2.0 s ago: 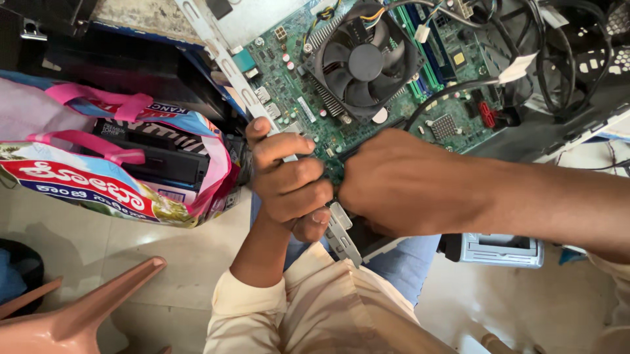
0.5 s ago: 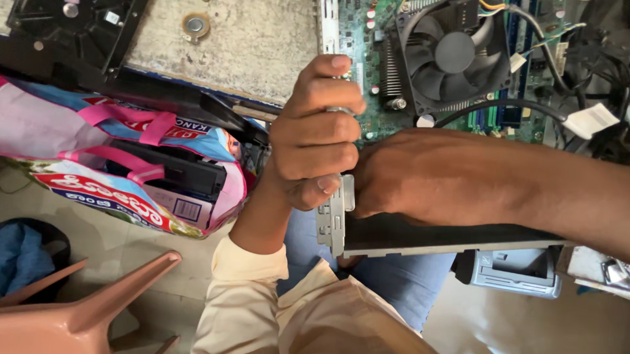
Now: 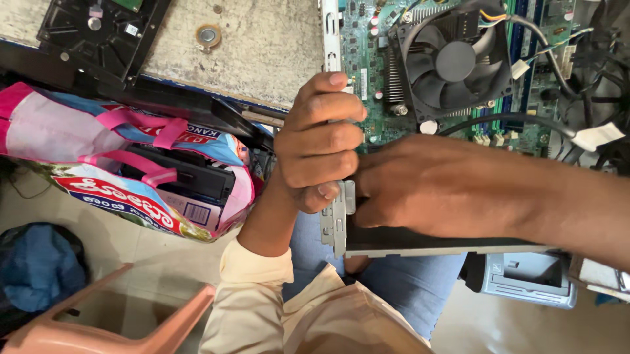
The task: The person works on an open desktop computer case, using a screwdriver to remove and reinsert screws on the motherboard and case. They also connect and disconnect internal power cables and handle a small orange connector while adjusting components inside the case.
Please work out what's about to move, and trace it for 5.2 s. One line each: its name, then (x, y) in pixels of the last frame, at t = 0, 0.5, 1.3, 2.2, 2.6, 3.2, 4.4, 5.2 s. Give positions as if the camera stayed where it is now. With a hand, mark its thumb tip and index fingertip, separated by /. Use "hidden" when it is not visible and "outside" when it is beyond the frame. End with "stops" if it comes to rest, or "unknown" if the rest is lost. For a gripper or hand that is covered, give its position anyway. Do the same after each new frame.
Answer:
right hand: (391, 227)/(376, 221) (391, 219)/(386, 217) (391, 223)/(386, 220) (386, 226)/(386, 222) (390, 224)/(389, 220) (390, 224)/(385, 221) (394, 226)/(396, 222) (387, 238)/(388, 228)

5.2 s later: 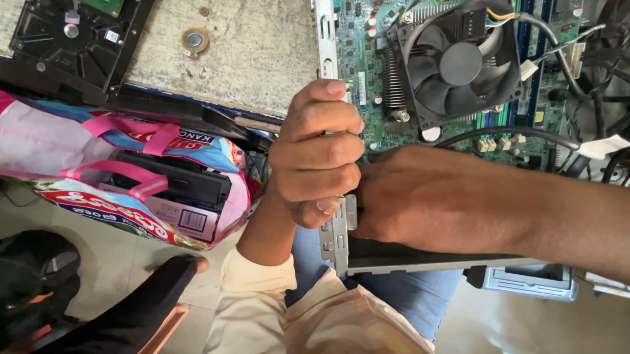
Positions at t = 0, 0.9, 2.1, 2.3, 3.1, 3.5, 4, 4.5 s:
open desktop computer case with motherboard: (523, 76) (523, 77) (533, 77) (537, 75) (521, 79) (542, 73) (529, 68) (581, 94)
black cable with orange connector and white label: (504, 129) (505, 129) (497, 131) (506, 129) (508, 106) (516, 123) (516, 104) (460, 164)
left hand: (340, 202)/(343, 172) (340, 205)/(346, 172) (344, 205)/(344, 174) (345, 203)/(345, 174) (343, 197)/(349, 170) (356, 202)/(348, 175) (356, 188)/(354, 166) (350, 200)/(352, 167)
right hand: (385, 245)/(386, 235) (383, 239)/(379, 234) (387, 234)/(390, 228) (385, 245)/(378, 236) (383, 232)/(388, 219) (384, 228)/(395, 214) (387, 214)/(408, 205) (453, 146)/(452, 168)

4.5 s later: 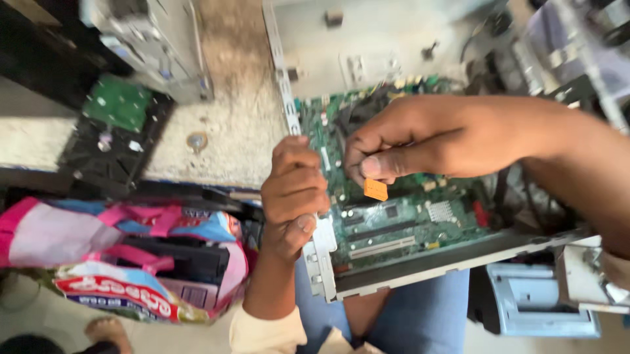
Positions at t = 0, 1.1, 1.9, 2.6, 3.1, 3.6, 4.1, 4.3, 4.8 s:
open desktop computer case with motherboard: (438, 138) (433, 133) (426, 133) (423, 132) stops
black cable with orange connector and white label: (376, 187) (379, 205) (367, 216) (450, 179) (448, 188) (444, 186) (442, 187) (444, 188) (446, 190)
left hand: (317, 225)/(321, 208) (317, 228)/(327, 210) (319, 229)/(326, 210) (325, 245)/(323, 227) (325, 246)/(327, 227) (323, 248)/(326, 228) (326, 250)/(328, 231) (328, 249)/(328, 231) (329, 246)/(330, 229)
right hand: (365, 176)/(376, 192) (387, 197)/(381, 197) (383, 213)/(370, 209) (379, 258)/(363, 250) (388, 271)/(392, 265) (378, 266)/(364, 264) (374, 261)/(353, 258) (375, 263)/(357, 263) (383, 260)/(364, 260)

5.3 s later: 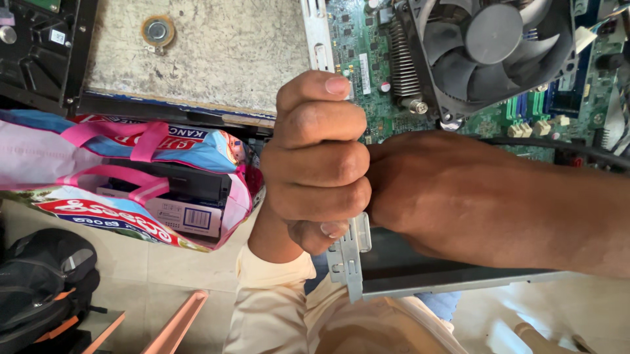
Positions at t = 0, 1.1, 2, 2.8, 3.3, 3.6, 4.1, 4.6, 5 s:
open desktop computer case with motherboard: (571, 48) (575, 45) (576, 44) (575, 45) (577, 43) (576, 42) (577, 49) (573, 43) (610, 73)
black cable with orange connector and white label: (537, 143) (532, 141) (534, 143) (530, 142) (521, 135) (517, 136) (508, 140) (509, 134) (527, 130)
right hand: (409, 218)/(377, 219) (406, 220)/(389, 220) (404, 230)/(383, 229) (419, 236)/(407, 231) (414, 222)/(414, 223) (422, 225)/(431, 227) (417, 241)/(424, 235) (415, 241)/(414, 236) (401, 243)/(398, 246)

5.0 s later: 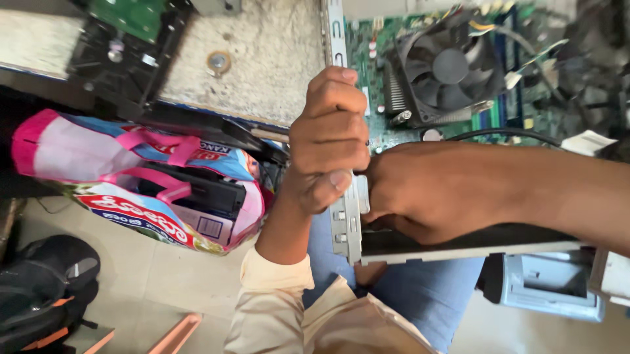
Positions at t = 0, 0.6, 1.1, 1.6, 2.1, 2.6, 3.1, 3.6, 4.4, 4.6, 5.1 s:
open desktop computer case with motherboard: (510, 77) (525, 110) (525, 90) (519, 93) (521, 93) (521, 90) (519, 91) (527, 86) (555, 79) (553, 79) (546, 75)
black cable with orange connector and white label: (487, 132) (481, 136) (479, 156) (484, 161) (488, 161) (489, 159) (477, 158) (477, 142) (478, 126) (472, 125) (468, 122)
left hand: (349, 181)/(354, 162) (344, 186)/(357, 157) (342, 181)/(333, 150) (341, 182)/(329, 153) (340, 185)/(333, 154) (341, 184)/(331, 154) (339, 183)/(335, 151) (341, 176)/(342, 141) (353, 172)/(351, 132) stops
right hand: (397, 224)/(395, 228) (377, 233)/(375, 233) (377, 215)/(361, 189) (375, 217)/(365, 186) (371, 216)/(366, 184) (375, 217)/(368, 184) (373, 222)/(358, 215) (387, 222)/(378, 220) (385, 213)/(371, 218) (382, 210)/(372, 214) (383, 207)/(376, 207)

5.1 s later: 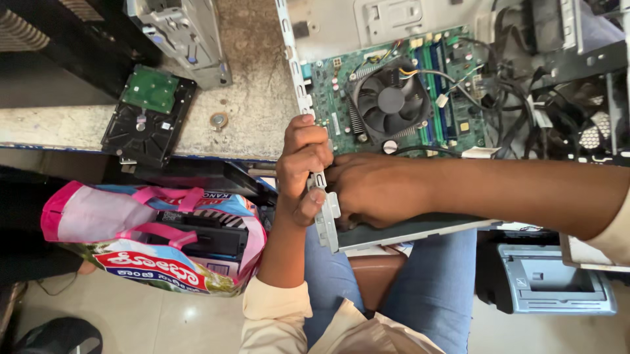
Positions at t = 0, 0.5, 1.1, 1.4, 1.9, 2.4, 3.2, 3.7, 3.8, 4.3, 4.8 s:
open desktop computer case with motherboard: (436, 103) (439, 110) (452, 108) (449, 112) (452, 110) (452, 108) (452, 108) (452, 108) (451, 109) (451, 106) (451, 103)
black cable with orange connector and white label: (415, 148) (430, 149) (416, 158) stops
left hand: (323, 192)/(318, 166) (320, 184)/(328, 166) (324, 183)/(325, 171) (324, 186)/(324, 172) (322, 179)/(321, 171) stops
right hand: (359, 225)/(353, 226) (359, 232)/(362, 229) (467, 33)/(464, 16) (455, 59)/(455, 41) (462, 61)/(456, 51) (460, 66)/(449, 54) (465, 58)/(450, 49) (467, 56)/(457, 43) (465, 51)/(458, 33) (465, 44)/(455, 37) (468, 56)/(455, 44)

